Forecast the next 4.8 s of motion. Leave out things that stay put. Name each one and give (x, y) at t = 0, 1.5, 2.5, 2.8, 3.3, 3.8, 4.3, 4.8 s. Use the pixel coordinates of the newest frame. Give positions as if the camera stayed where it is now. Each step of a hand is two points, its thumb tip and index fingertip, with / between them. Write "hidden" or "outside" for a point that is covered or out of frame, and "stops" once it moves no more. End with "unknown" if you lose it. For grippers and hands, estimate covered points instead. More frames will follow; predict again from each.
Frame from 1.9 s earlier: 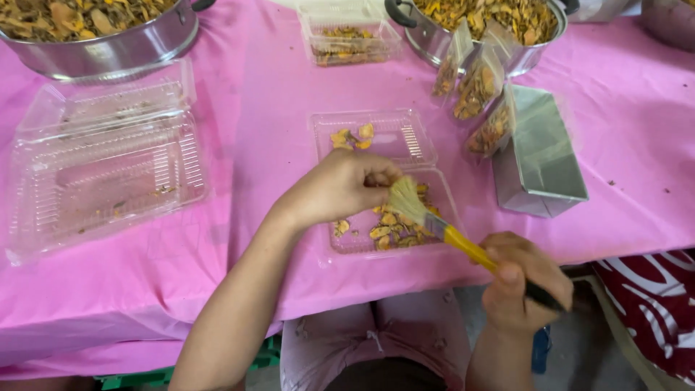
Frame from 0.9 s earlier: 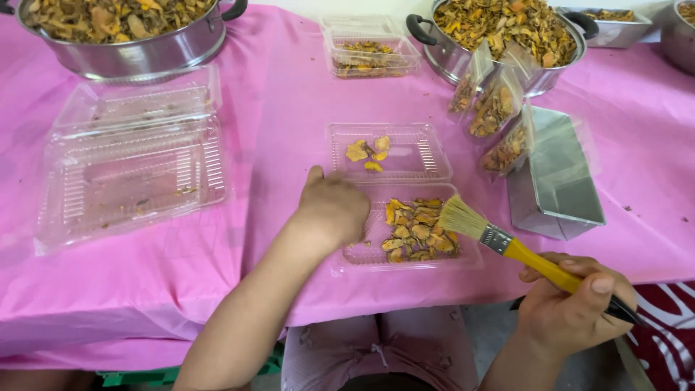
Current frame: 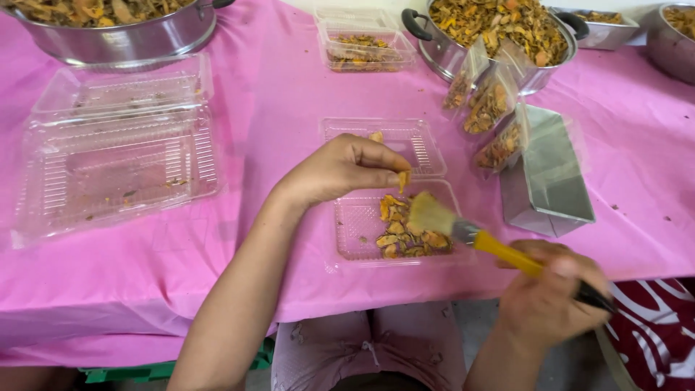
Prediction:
yellow-handled paintbrush: (497, 249) (510, 230) (519, 237) (521, 242) (508, 231) (506, 233) (500, 232) (508, 225)
dried turmeric slice: (403, 180) (415, 196) (407, 177) (412, 179) hidden hidden hidden hidden
left hand: (398, 184)/(412, 171) (418, 197)/(410, 201) (407, 184)/(401, 190) (406, 188)/(420, 178) (373, 176)/(369, 172) (378, 215)/(382, 211) (399, 165)/(407, 144) (367, 154)/(380, 147)
right hand: (565, 264)/(543, 266) (569, 261)/(550, 247) (574, 285)/(565, 257) (580, 291)/(568, 271) (574, 239)/(544, 240) (565, 233)/(536, 237) (557, 254)/(542, 253) (562, 231)/(543, 236)

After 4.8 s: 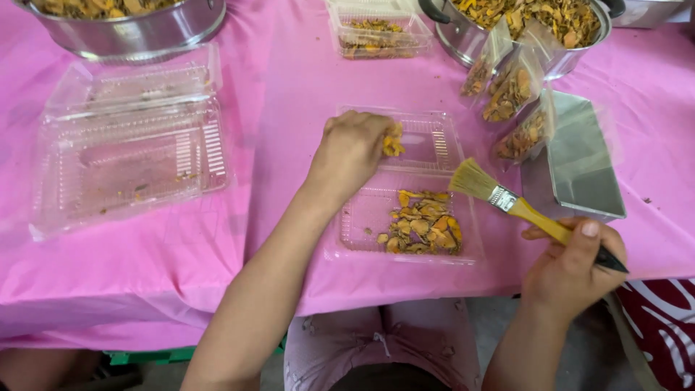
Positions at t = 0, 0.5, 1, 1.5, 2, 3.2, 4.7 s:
yellow-handled paintbrush: (530, 214) (518, 220) (492, 215) (549, 212) (521, 215) (485, 235) (535, 222)
dried turmeric slice: hidden hidden (424, 161) (424, 139) hidden hidden hidden
left hand: (380, 139)/(393, 131) (391, 195)/(397, 200) (419, 160)/(412, 173) (418, 137)/(428, 148) (389, 142)/(394, 133) (422, 161)/(429, 153) (432, 191)/(430, 186)
right hand: (589, 222)/(568, 227) (575, 224)/(558, 231) (544, 244)/(538, 230) (610, 252)/(606, 243) (585, 224)/(567, 230) (541, 236)/(526, 234) (593, 227)/(572, 235)

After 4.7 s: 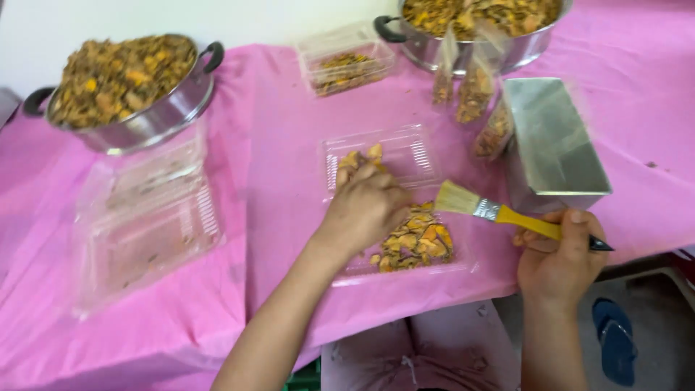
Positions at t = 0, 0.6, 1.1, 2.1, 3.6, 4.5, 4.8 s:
yellow-handled paintbrush: (515, 218) (456, 241) (470, 228) (508, 212) (495, 235) (458, 248) (468, 246)
large orange turmeric slice: hidden hidden hidden hidden (404, 192) (400, 176) (392, 167)
left hand: (406, 207)/(404, 202) (392, 186)/(380, 201) (390, 179)/(382, 193) (343, 140)/(346, 135) (391, 201)/(412, 193) (390, 174)/(399, 183) (379, 166)/(394, 156)
right hand: (572, 214)/(554, 225) (512, 235)/(501, 239) (523, 239)/(515, 236) (568, 206)/(545, 219) (552, 249)/(546, 245) (513, 249)/(506, 253) (526, 250)/(515, 251)

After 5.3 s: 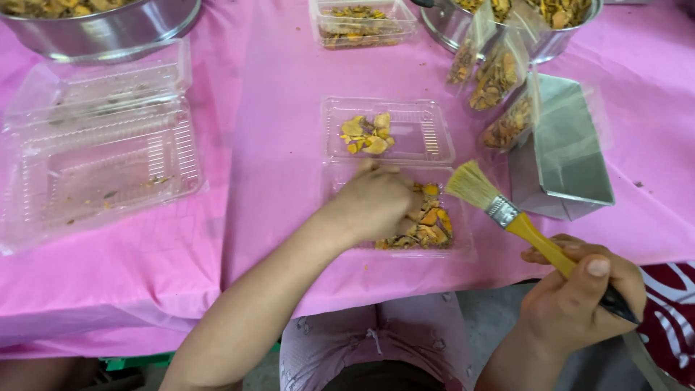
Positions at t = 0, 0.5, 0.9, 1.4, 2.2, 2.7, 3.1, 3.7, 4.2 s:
yellow-handled paintbrush: (529, 232) (537, 241) (480, 255) (554, 240) (525, 240) (529, 239) (481, 248) (505, 241) (537, 243)
orange dried turmeric slice: hidden hidden hidden hidden (430, 166) (424, 183) (420, 178) (403, 142) hidden
left hand: (406, 221)/(392, 221) (422, 171)/(433, 159) (410, 146)/(422, 136) (424, 214)/(412, 211) (419, 170)/(428, 182) (414, 181)/(426, 184) (416, 179)/(426, 181) (394, 143)/(405, 139) (385, 205)/(371, 206)
right hand: (602, 257)/(581, 256) (579, 280)/(564, 272) (540, 265)/(529, 263) (631, 265)/(607, 264) (584, 260)/(563, 256) (601, 260)/(572, 258) (529, 250)/(516, 256) (557, 250)/(539, 254) (611, 277)/(587, 270)

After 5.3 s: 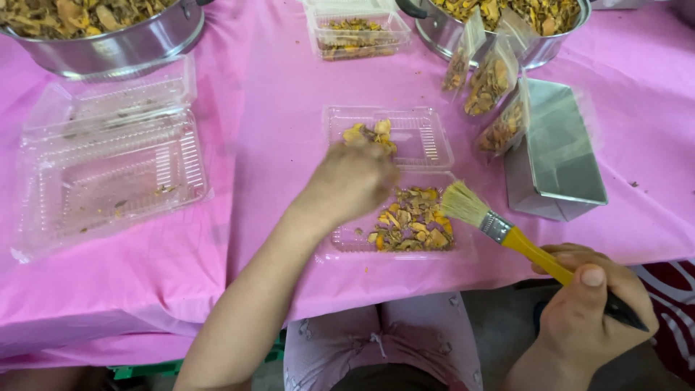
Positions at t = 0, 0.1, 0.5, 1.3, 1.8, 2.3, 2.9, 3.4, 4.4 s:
yellow-handled paintbrush: (528, 248) (534, 247) (498, 250) (521, 241) (520, 243) (489, 247) (488, 243) (522, 244) (494, 226)
small dried turmeric slice: hidden hidden hidden hidden hidden (428, 190) (409, 156) hidden hidden
left hand: (384, 190)/(390, 184) (385, 210)/(381, 209) (408, 188)/(400, 195) (370, 153)/(385, 154) (405, 212)/(396, 205) (415, 194)/(427, 188) (406, 152)/(415, 144) (411, 205)/(392, 211) (416, 168)/(389, 182)
right hand: (593, 262)/(571, 269) (601, 260)/(579, 268) (543, 261)/(530, 261) (575, 248)/(558, 255) (579, 258)/(560, 260) (538, 257)/(526, 255) (526, 251)/(513, 253) (580, 254)/(561, 257) (542, 233)/(528, 237)

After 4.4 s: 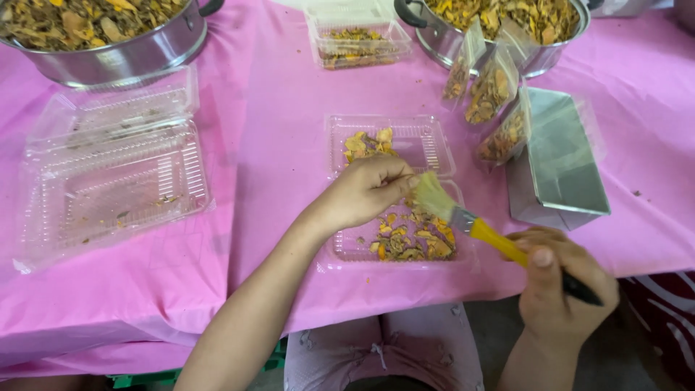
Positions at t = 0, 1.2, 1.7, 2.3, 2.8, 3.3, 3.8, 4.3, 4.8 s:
yellow-handled paintbrush: (494, 239) hidden hidden (447, 131) (466, 128) (378, 180) (432, 100) (430, 115) (432, 119)
left hand: (416, 180)/(390, 194) (342, 134)/(337, 141) (377, 153)/(369, 160) (344, 134)/(339, 141) (346, 120)/(341, 118) (384, 155)/(392, 166) (375, 186)/(372, 177) (369, 179)/(362, 181) (380, 171)/(373, 176)

